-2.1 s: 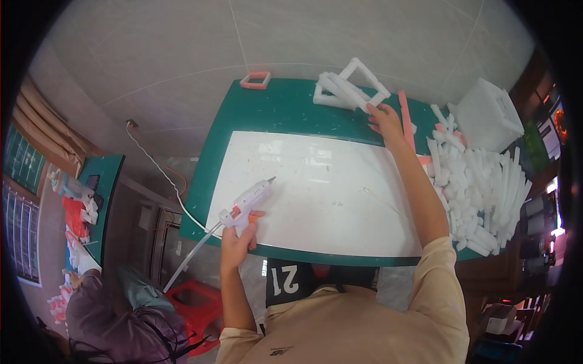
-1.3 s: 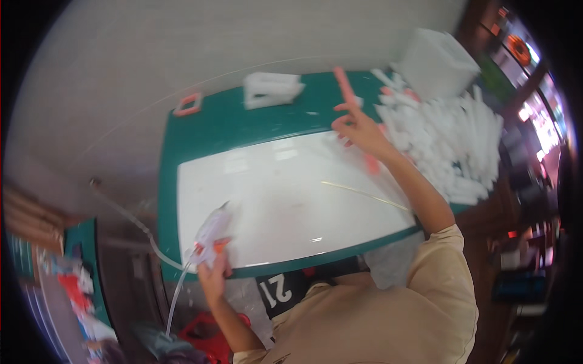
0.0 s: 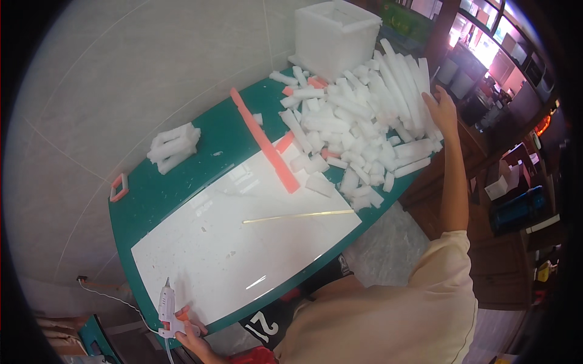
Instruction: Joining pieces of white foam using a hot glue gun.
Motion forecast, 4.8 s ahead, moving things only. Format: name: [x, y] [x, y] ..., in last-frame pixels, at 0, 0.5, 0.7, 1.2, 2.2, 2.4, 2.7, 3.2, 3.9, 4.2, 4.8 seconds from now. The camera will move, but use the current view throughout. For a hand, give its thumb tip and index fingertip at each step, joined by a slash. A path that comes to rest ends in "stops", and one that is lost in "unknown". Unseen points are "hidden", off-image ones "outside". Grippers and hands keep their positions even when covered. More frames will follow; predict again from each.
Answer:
pair of long white foam strips: [423, 87] [431, 65] [395, 61] [240, 275] [244, 279] [244, 284] [246, 292] [245, 278] [244, 283] [244, 284] [241, 274]
right hand: [425, 95]/[436, 86] [441, 83]/[442, 75] [418, 91]/[415, 81] [276, 261]/[266, 259] [284, 264]/[272, 258] [283, 264]/[272, 262] [284, 268]/[271, 267] [285, 265]/[279, 260] [286, 267]/[279, 263] [286, 268]/[279, 264] [283, 261]/[271, 252]

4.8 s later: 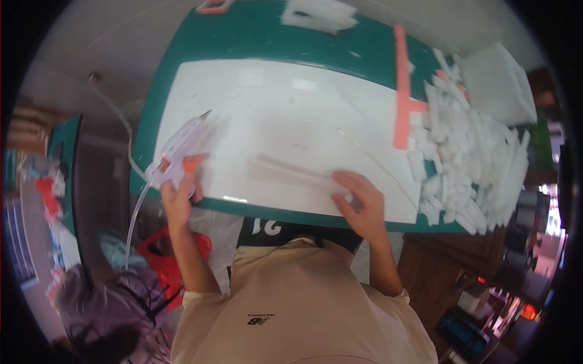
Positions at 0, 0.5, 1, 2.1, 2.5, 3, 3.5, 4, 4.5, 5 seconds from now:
hot glue gun: [179, 148] [168, 150] [175, 150] stops
pair of long white foam strips: [296, 175] [290, 181] [291, 188] [292, 184] stops
right hand: [336, 195]/[337, 178] [334, 199]/[332, 188] [337, 199]/[334, 193] [334, 196]/[337, 177] [334, 196]/[338, 177] [333, 197]/[336, 177] [334, 198]/[332, 186] [335, 196]/[334, 185] stops

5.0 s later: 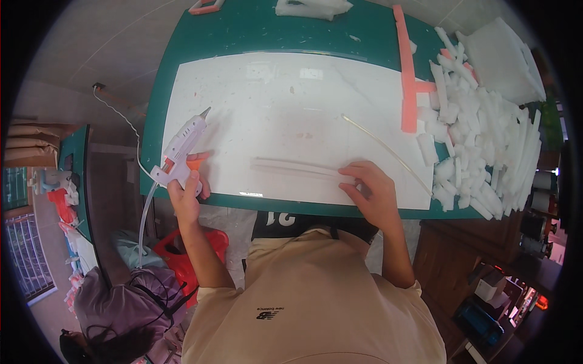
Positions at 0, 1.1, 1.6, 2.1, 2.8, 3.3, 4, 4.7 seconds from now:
pair of long white foam strips: [302, 170] [310, 165] stops
left hand: [194, 169]/[194, 155] [192, 167]/[193, 154] [188, 167]/[188, 156] [184, 163]/[183, 154] [184, 164]/[184, 155] [188, 168]/[189, 157] stops
right hand: [346, 186]/[346, 172] [350, 176]/[349, 166] [384, 176]/[388, 163] [464, 201]/[471, 191] [469, 193]/[469, 174] [470, 189]/[471, 173] [468, 172]/[473, 166] [473, 170]/[476, 167]

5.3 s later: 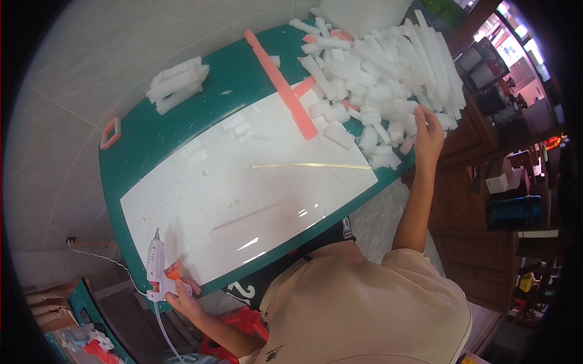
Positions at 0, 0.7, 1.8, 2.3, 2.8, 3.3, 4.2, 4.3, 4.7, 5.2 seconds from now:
short white foam block: hidden [446, 108] [402, 115] [304, 146] [307, 145] [310, 152] [328, 188] [329, 191] [344, 198] [331, 186]
short white foam block: hidden hidden [394, 157] [312, 182] [319, 176] [325, 185] hidden hidden hidden hidden
right hand: [418, 110]/[417, 106] [455, 118]/[449, 109] [410, 113]/[406, 98] [313, 137]/[300, 132] [317, 138]/[307, 129] [323, 146]/[314, 138] [334, 175]/[324, 171] [334, 180]/[323, 175] [339, 184]/[324, 185] [323, 173]/[317, 180]

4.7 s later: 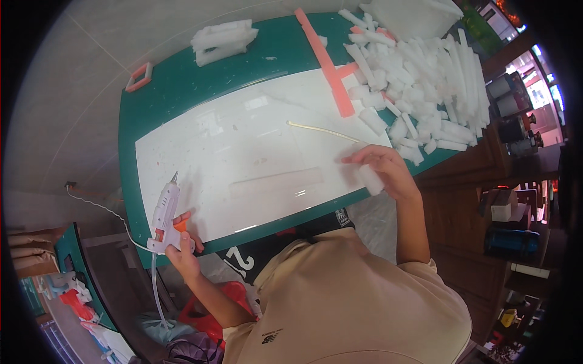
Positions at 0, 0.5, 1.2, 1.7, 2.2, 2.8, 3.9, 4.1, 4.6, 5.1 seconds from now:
short white foam block: [371, 179] [359, 166] [395, 150] [393, 156] [435, 143] [417, 141] [351, 154] [351, 155] [347, 151] [362, 141]
short white foam block: hidden hidden [380, 154] [380, 154] [380, 154] [404, 165] [335, 173] [336, 172] [355, 175] [355, 175]
right hand: [368, 165]/[354, 162] [354, 152]/[346, 157] [388, 141]/[387, 139] [394, 140]/[389, 144] [441, 129]/[431, 129] [424, 122]/[415, 128] [353, 171]/[359, 163] [354, 172]/[352, 157] [353, 162]/[349, 147] [358, 151]/[358, 133]

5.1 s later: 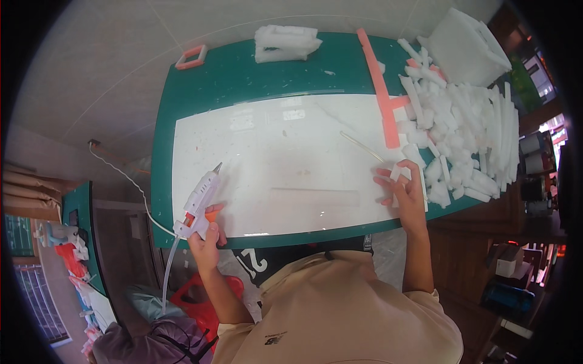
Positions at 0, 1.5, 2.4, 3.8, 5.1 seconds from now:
hot glue gun: [200, 202] [246, 219] [257, 220] [256, 221] [225, 204]
short white foam block: [399, 173] [330, 189] [319, 202] [322, 197] [289, 189]
left hand: [212, 222]/[209, 207] [244, 247]/[249, 220] [252, 247]/[260, 233] [253, 246]/[260, 226] [231, 227]/[229, 207]
right hand: [394, 181]/[397, 164] [337, 201]/[336, 181] [323, 212]/[318, 195] [330, 207]/[326, 190] [300, 196]/[296, 180]

